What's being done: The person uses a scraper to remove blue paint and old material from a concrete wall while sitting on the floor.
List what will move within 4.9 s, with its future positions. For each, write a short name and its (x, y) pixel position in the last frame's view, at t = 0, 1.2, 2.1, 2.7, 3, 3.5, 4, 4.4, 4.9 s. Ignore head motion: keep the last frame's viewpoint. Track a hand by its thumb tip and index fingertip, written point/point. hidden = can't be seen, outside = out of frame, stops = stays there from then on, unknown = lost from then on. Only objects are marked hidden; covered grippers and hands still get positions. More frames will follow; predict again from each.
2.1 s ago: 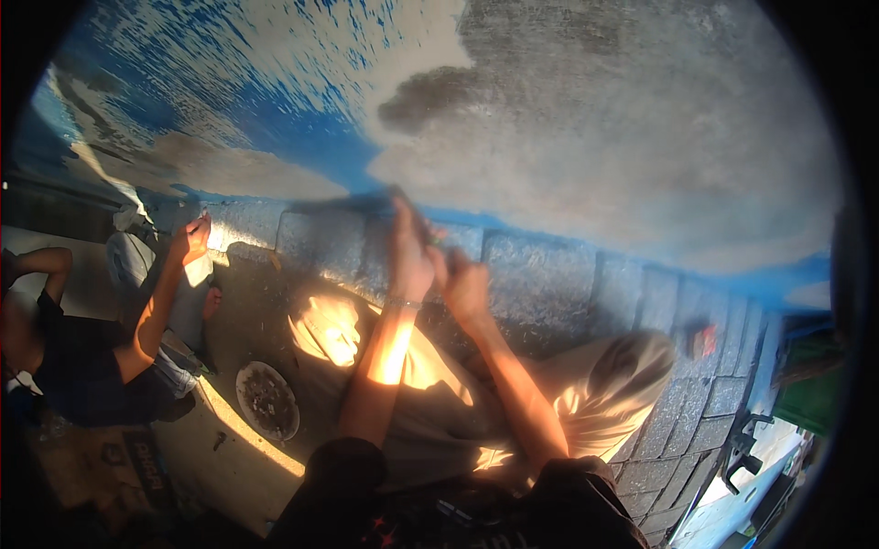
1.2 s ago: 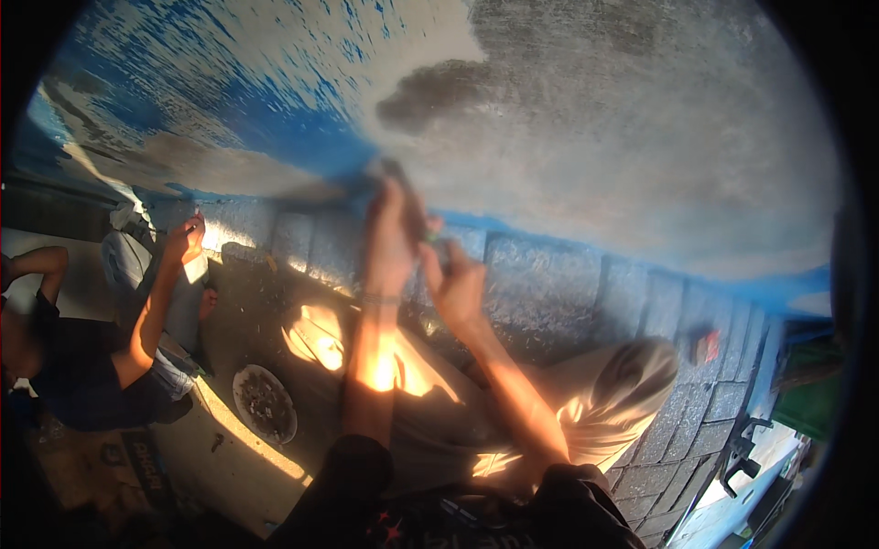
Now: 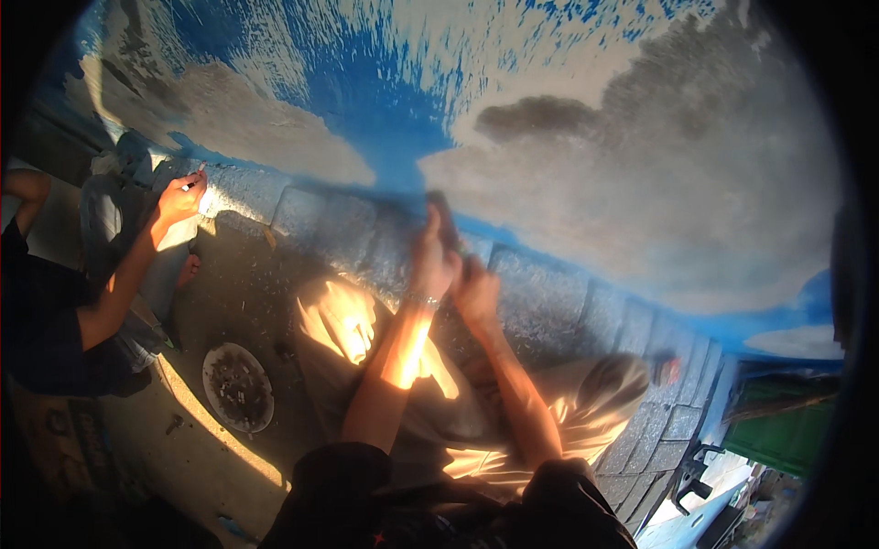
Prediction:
metal scraper with green and black handle: (448, 233) (445, 231) (452, 214) (446, 232) (443, 230) (450, 223) (442, 223) stops
left hand: (423, 206)/(445, 226) (425, 208)/(438, 219) (429, 180)/(445, 209) (426, 206)/(440, 222) (423, 203)/(438, 218) (426, 195)/(446, 218) (418, 193)/(437, 216) stops
right hand: (455, 257)/(465, 269) (450, 257)/(464, 265) (450, 240)/(459, 247) (450, 256)/(462, 268) (446, 253)/(458, 265) (452, 249)/(462, 260) (445, 249)/(456, 260) (441, 250)/(453, 264) (450, 242)/(463, 257)

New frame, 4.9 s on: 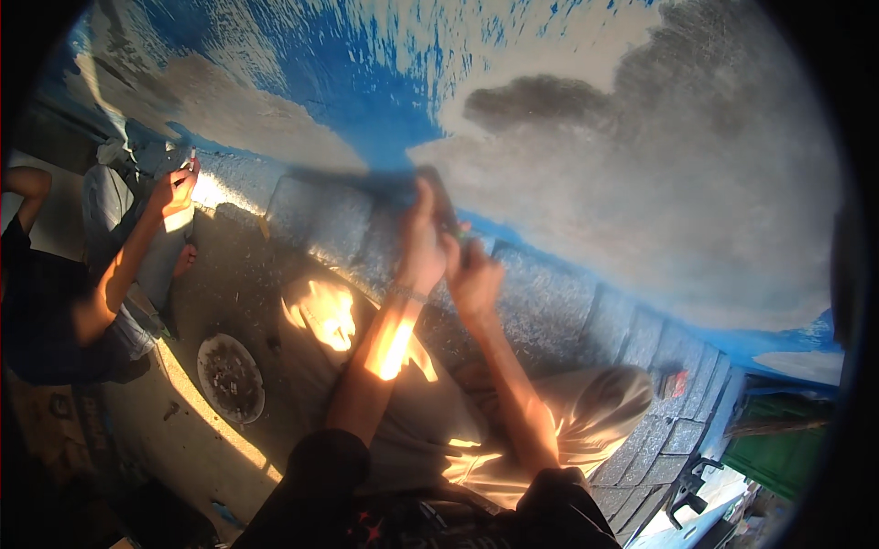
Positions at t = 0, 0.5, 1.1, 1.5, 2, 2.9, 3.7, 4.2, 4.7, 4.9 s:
metal scraper with green and black handle: (444, 213) (442, 209) (470, 233) (569, 288) (559, 284) (452, 199) (458, 200) (452, 199) (430, 217) (478, 227)
left hand: (416, 180)/(441, 210) (417, 174)/(434, 207) (421, 188)/(407, 181) (412, 175)/(361, 171) (464, 186)/(408, 146) (422, 160)/(431, 195) (422, 165)/(423, 206) (418, 163)/(425, 198) (392, 185)/(413, 206) (382, 195)/(399, 194)
right hand: (449, 239)/(464, 254) (441, 236)/(452, 243) (473, 263)/(483, 263) (553, 314)/(551, 319) (548, 313)/(548, 322) (445, 228)/(450, 239) (439, 240)/(455, 229) (441, 232)/(453, 249) (426, 252)/(434, 259) (461, 259)/(463, 271)

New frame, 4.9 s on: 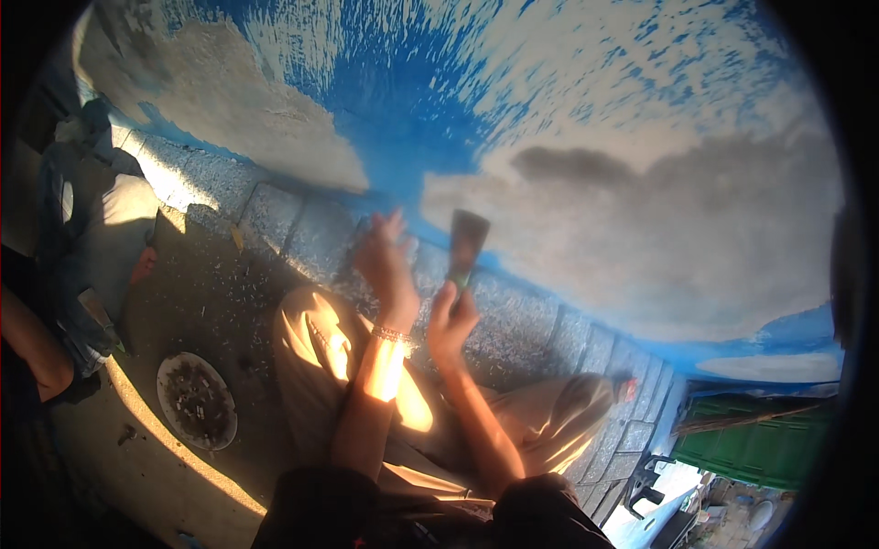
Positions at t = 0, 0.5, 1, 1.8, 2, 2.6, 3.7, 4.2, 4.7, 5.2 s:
metal scraper with green and black handle: (464, 253) (550, 308) (627, 342) (645, 347) (641, 344) (658, 365) (673, 331) (648, 331) (648, 342) (646, 340)
left hand: (382, 215)/(391, 215) (400, 225)/(396, 220) (394, 220)/(391, 217) (397, 218)/(393, 215) (396, 217)/(392, 215) (412, 222)/(406, 219) (216, 492)/(225, 496) (237, 411)/(227, 408) (253, 404)/(239, 397) (206, 431)/(186, 422)
right hand: (448, 282)/(446, 293) (534, 334)/(528, 334) (603, 352)/(609, 350) (638, 352)/(639, 347) (635, 348)/(636, 344) (637, 353)/(638, 349) (671, 324)/(671, 323) (645, 327)/(648, 329) (639, 332)/(637, 335) (637, 332)/(634, 336)

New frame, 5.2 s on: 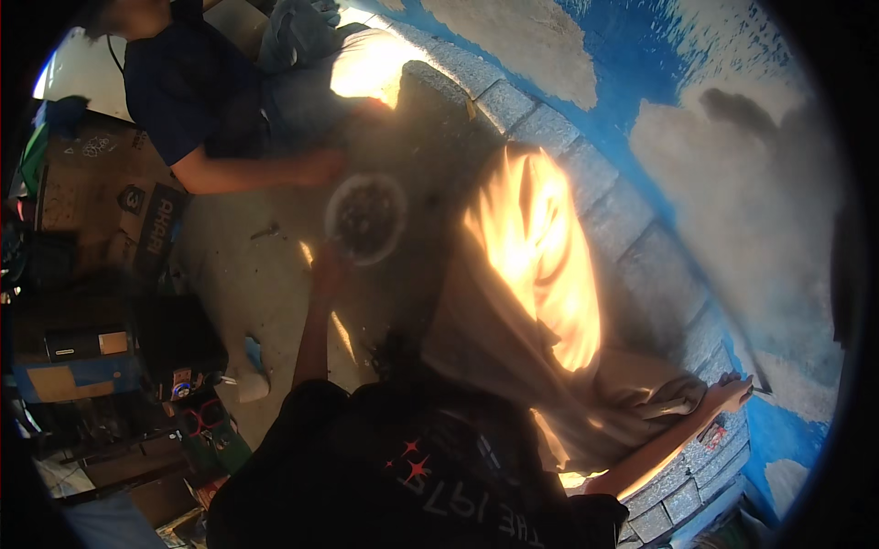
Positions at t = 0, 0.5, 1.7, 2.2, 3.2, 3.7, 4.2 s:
white cigarette: hidden (345, 228) outside (466, 527) (474, 451) (477, 415) (333, 240)
left hand: (349, 257)/(336, 242) (354, 234)/(342, 225) outside outside (406, 545)/(507, 542) (459, 417)/(504, 321) (355, 254)/(351, 251)

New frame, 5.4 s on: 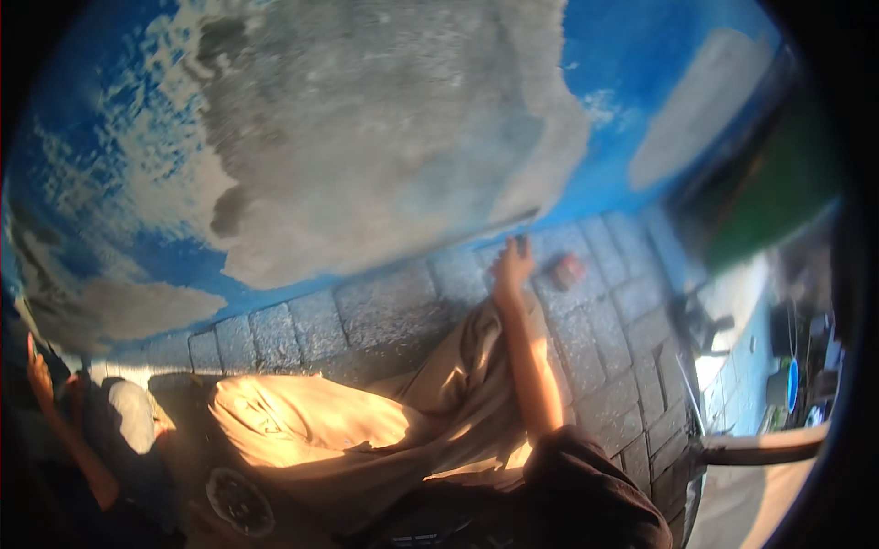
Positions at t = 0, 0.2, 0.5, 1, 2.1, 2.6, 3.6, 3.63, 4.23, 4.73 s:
metal scraper with green and black handle: (522, 236) (525, 234) (571, 218) (552, 220) (535, 226) (531, 229) (583, 207) (576, 204) (594, 201) (477, 241)
left hand: (196, 505)/(193, 503) (144, 432)/(157, 412) (197, 327)/(218, 319) (197, 324)/(215, 321) (202, 321)/(217, 322) (202, 321)/(218, 322) (226, 321)/(240, 325) (227, 320)/(241, 325) (238, 309)/(246, 315) (219, 325)/(232, 334)
right hand: (510, 237)/(521, 233) (515, 236)/(521, 230) (558, 223)/(561, 219) (544, 231)/(547, 225) (534, 237)/(537, 230) (532, 237)/(535, 233) (574, 222)/(575, 215) (577, 221)/(578, 214) (584, 202)/(588, 186) (485, 293)/(494, 263)

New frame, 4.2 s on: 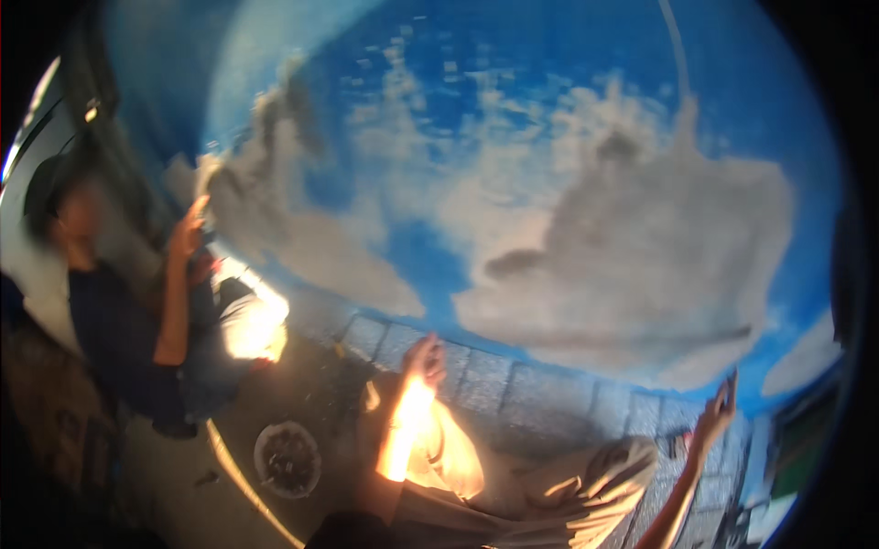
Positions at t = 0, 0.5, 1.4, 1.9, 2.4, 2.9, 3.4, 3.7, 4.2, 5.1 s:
metal scraper with green and black handle: (729, 386) (651, 385) (711, 240) (712, 229) (706, 223) (710, 235) (688, 223) (696, 228) stops
left hand: (432, 334)/(434, 343) (405, 335)/(411, 349) (405, 337)/(411, 349) (405, 338)/(410, 349) (401, 335)/(407, 346) (408, 339)/(413, 349) (405, 337)/(414, 348) (402, 337)/(410, 347) (407, 338)/(413, 349) (399, 339)/(408, 350)
right hand: (723, 384)/(731, 371) (636, 426)/(653, 406) (693, 300)/(715, 265) (694, 294)/(714, 258) (692, 282)/(710, 249) (692, 301)/(712, 263) (669, 278)/(689, 248) (679, 292)/(700, 260) (674, 286)/(692, 250) (682, 283)/(700, 246)

